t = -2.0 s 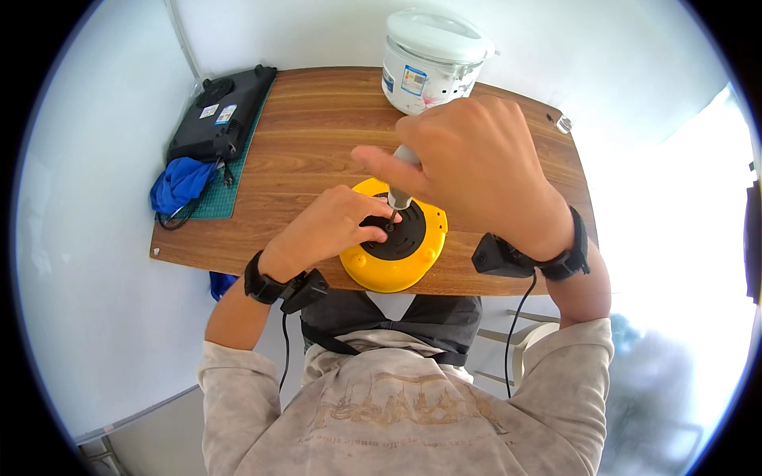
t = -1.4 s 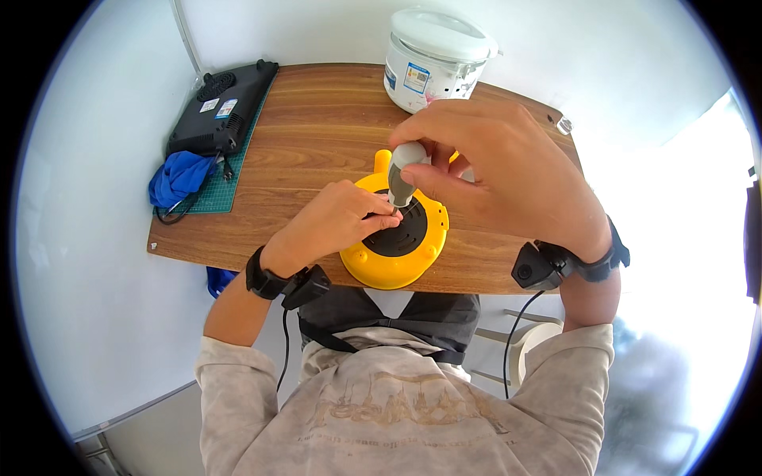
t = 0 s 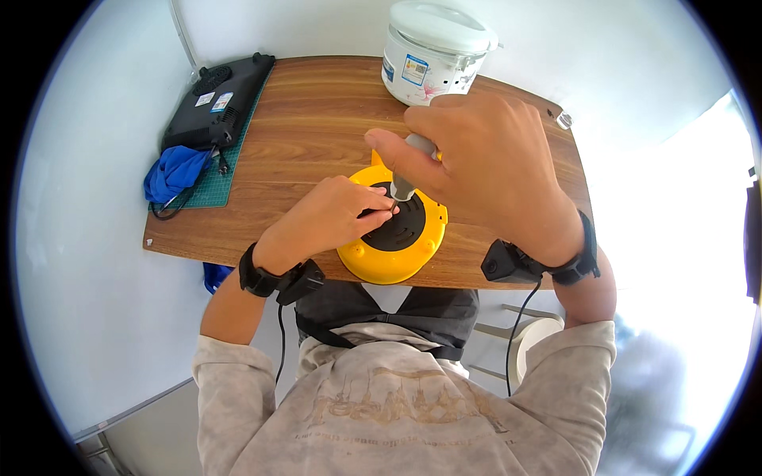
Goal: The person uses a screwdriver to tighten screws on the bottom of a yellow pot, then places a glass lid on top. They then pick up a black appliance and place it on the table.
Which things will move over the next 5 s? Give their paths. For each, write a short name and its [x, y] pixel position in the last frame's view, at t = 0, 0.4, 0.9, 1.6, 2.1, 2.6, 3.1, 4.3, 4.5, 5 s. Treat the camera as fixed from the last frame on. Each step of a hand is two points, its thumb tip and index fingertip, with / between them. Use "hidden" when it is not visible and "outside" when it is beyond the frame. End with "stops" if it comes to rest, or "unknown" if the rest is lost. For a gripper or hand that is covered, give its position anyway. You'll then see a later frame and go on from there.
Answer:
right hand: [389, 143]/[438, 144] [407, 167]/[401, 133] [400, 155]/[433, 139] [412, 164]/[393, 138] [400, 160]/[431, 133] [389, 162]/[405, 136] [408, 156]/[418, 131] [401, 147]/[448, 141] [387, 145]/[447, 142] [408, 175]/[398, 132]

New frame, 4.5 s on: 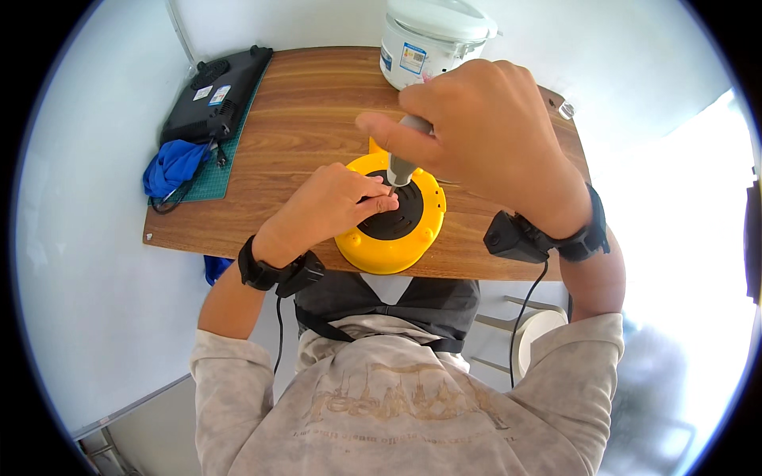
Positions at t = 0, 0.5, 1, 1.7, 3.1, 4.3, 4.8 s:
grey-handled screwdriver: [402, 164] [395, 160] [407, 170] [403, 160] [405, 156] [545, 184] [521, 215]
left hand: [390, 205]/[386, 200] [393, 205]/[386, 200] [390, 205]/[384, 202] [390, 205]/[385, 202] [389, 205]/[386, 201] [359, 198]/[371, 171] [316, 192]/[322, 177]
right hand: [378, 130]/[440, 126] [399, 160]/[388, 116] [385, 140]/[439, 133] [398, 160]/[420, 134] [391, 156]/[408, 132] [542, 196]/[558, 194] [528, 230]/[541, 223]

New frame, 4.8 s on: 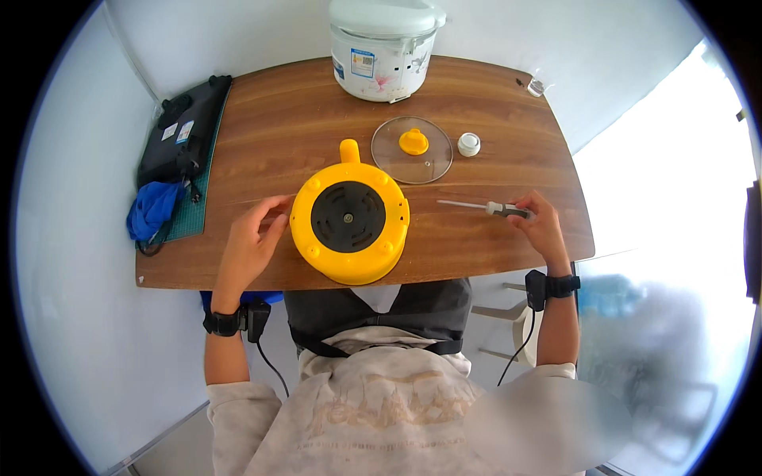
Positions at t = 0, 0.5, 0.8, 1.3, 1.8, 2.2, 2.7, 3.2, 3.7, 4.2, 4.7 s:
yellow pot: [350, 223] [350, 223] [350, 223] [350, 223] [349, 220] [350, 224] [325, 220] [323, 192] stops
glass lid with yellow knob: [412, 148] [412, 148] [412, 148] [412, 148] [412, 148] [412, 148] [412, 148] [412, 148] [412, 148] [417, 149] [420, 110]
left hand: [284, 217]/[288, 201] [285, 218]/[291, 209] [287, 220]/[292, 215] [282, 221]/[293, 222] [286, 222]/[302, 243] [290, 226]/[306, 245] [244, 209]/[257, 182] [291, 245]/[267, 174] [289, 241]/[263, 177] [268, 230]/[268, 211] [270, 226]/[272, 206]
right hand: [509, 218]/[522, 209] [507, 216]/[514, 198] [507, 221]/[514, 196] [507, 226]/[518, 197] [450, 211]/[437, 208] [415, 223]/[401, 213] [393, 204]/[388, 160] [384, 218]/[370, 142] [391, 203]/[375, 139] [420, 147]/[414, 134] [426, 105]/[425, 95]

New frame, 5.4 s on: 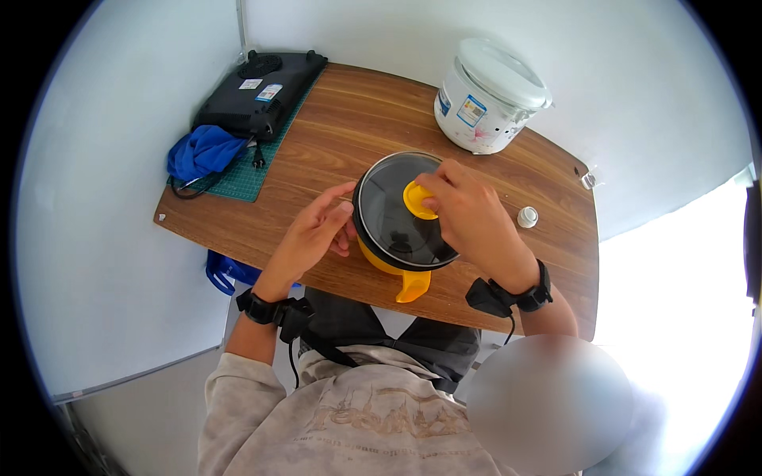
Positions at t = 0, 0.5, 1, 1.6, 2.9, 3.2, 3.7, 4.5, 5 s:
yellow pot: [408, 219] [406, 215] [396, 218] [297, 205] [390, 241] [397, 238] [405, 235] [412, 234] [398, 182]
glass lid with yellow knob: [412, 207] [405, 210] [497, 197] [552, 210] [450, 215] [433, 228] [427, 231] [419, 229] [400, 169]
left hand: [348, 203]/[355, 188] [340, 211]/[339, 188] [342, 215]/[337, 203] [227, 209]/[219, 188] [344, 228]/[350, 222] [340, 222]/[353, 222] [343, 226]/[354, 226] [351, 239]/[349, 220] [349, 194]/[353, 180]
right hand: [436, 208]/[424, 189] [409, 215]/[404, 192] [499, 206]/[503, 184] [571, 211]/[570, 197] [455, 217]/[447, 192] [435, 231]/[426, 205] [426, 235]/[422, 221] [472, 244]/[463, 225] [430, 233]/[451, 157]

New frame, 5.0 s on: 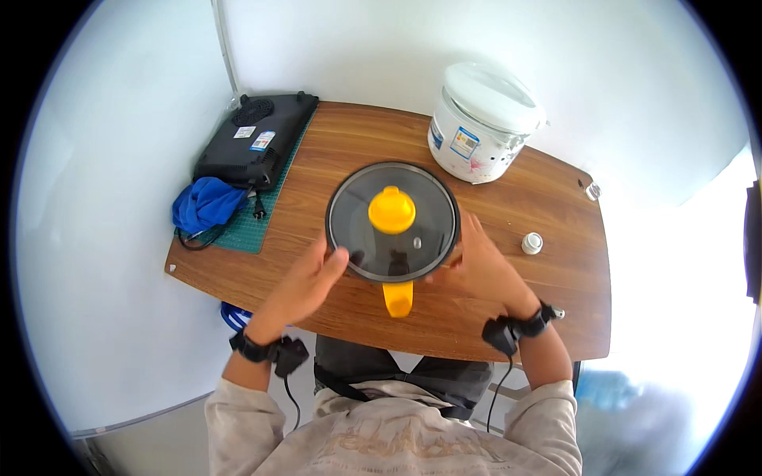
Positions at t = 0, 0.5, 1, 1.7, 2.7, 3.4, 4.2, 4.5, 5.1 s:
yellow pot: [393, 228] [358, 115] [349, 105] [316, 116] stops
glass lid with yellow knob: [392, 219] [360, 94] [351, 90] [318, 99] stops
black induction cooker: [256, 142] [256, 142] [256, 142] [256, 142] [250, 138] [252, 136] [241, 121] [257, 122] [357, 156]
blue cloth: [207, 205] [207, 205] [207, 205] [207, 205] [207, 205] [207, 205] [207, 205] [207, 205] [224, 238]
left hand: [345, 247]/[349, 230] [341, 117]/[340, 110] [348, 104]/[348, 99] [239, 179]/[238, 178] [245, 186]/[240, 188] [246, 175]/[240, 178] [164, 214]/[165, 210] [157, 205]/[190, 197] [215, 257]/[201, 226]
right hand: [429, 276]/[445, 197] [390, 149]/[410, 115] [387, 134]/[401, 108] [387, 157]/[399, 148] [264, 135]/[266, 153] [263, 128]/[282, 135] [262, 126]/[288, 120] [298, 152]/[324, 133] [471, 244]/[473, 192]

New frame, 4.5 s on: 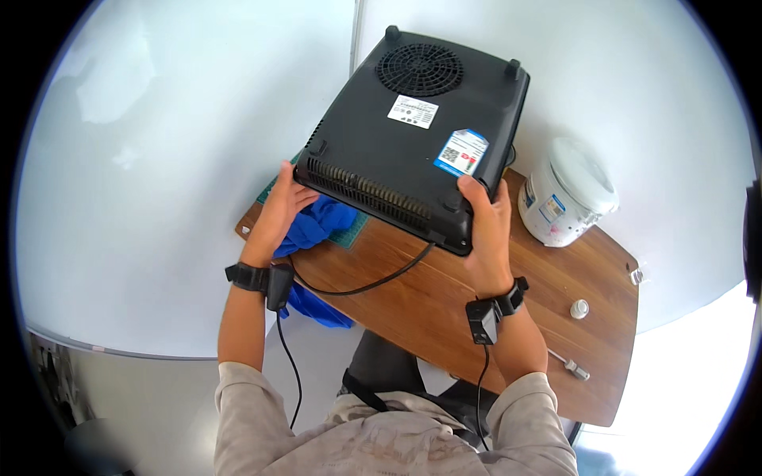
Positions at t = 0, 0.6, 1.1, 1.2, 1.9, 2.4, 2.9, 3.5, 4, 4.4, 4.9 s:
black induction cooker: [414, 133] [504, 196] [542, 235] [547, 236] [543, 290] [535, 284] [518, 289] [512, 287] [509, 288] [516, 286] [517, 283]
blue cloth: [319, 223] [322, 219] [290, 170] [293, 177] stops
black pen: hidden [353, 242] [353, 242] [353, 242] [359, 239] [318, 192] [332, 181] [368, 182] stops
left hand: [285, 163]/[315, 169] [308, 232]/[304, 199] [283, 181]/[269, 156] [287, 191]/[274, 164] [365, 242]/[362, 229] [319, 206]/[321, 199] [302, 201]/[311, 196] [357, 210]/[362, 201] [503, 320]/[511, 303] [498, 340]/[513, 313] [493, 368]/[515, 314]
right hand: [461, 176]/[472, 166] [568, 284]/[570, 249] [593, 333]/[595, 295] [595, 339]/[598, 299] [586, 371]/[590, 345] [580, 353]/[582, 335] [558, 342]/[559, 331] [552, 334]/[550, 323] [546, 338]/[550, 337] [550, 338]/[567, 327] [555, 339]/[567, 323]

